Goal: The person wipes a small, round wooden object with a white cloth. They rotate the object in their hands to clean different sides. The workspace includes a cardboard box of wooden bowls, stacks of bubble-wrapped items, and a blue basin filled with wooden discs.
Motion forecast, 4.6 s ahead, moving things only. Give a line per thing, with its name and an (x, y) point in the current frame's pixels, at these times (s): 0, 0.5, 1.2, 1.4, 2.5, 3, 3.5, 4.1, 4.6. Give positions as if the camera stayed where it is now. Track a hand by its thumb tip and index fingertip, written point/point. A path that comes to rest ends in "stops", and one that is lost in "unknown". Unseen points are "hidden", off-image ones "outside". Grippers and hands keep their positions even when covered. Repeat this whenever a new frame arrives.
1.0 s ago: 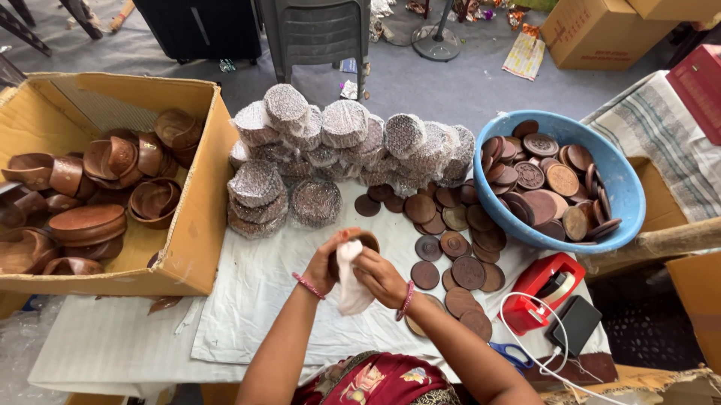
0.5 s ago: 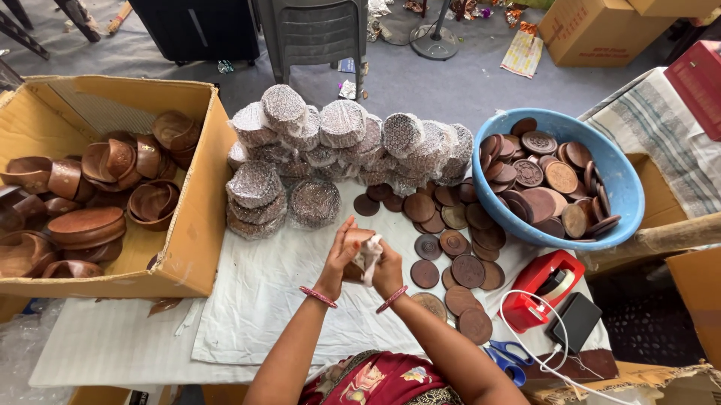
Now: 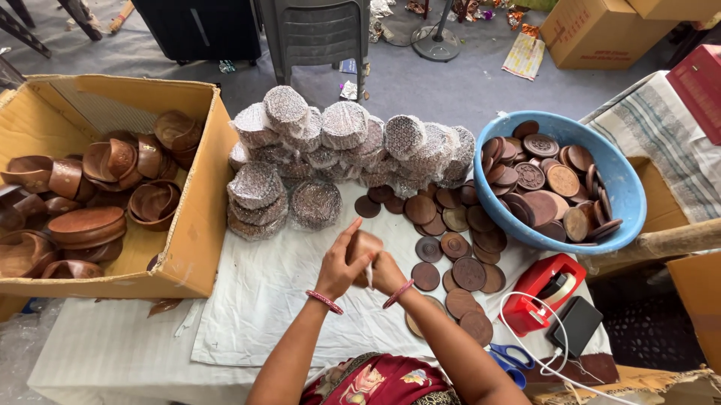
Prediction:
small round wooden holder: (363, 254) (369, 241) (366, 269) (378, 263) (358, 250) (365, 251) (364, 252) (366, 262) (364, 258)
white wiping cloth: (370, 273) (390, 240) (364, 234) (384, 240) (390, 231) (366, 258) (366, 268) (382, 243) (377, 244)
left hand: (371, 251)/(354, 215) (373, 254)/(354, 205) (380, 265)/(357, 218) (386, 276)/(361, 213) (345, 247)/(361, 233) (345, 228)/(362, 220) (364, 244)/(364, 225) (366, 247)/(361, 228) (357, 234)/(362, 219)
right hand: (364, 265)/(362, 251) (399, 232)/(394, 225) (383, 233)/(376, 228) (379, 235)/(372, 236) (395, 231)/(398, 228) (353, 280)/(356, 257) (352, 292)/(361, 269) (376, 248)/(366, 254) (357, 274)/(361, 249)

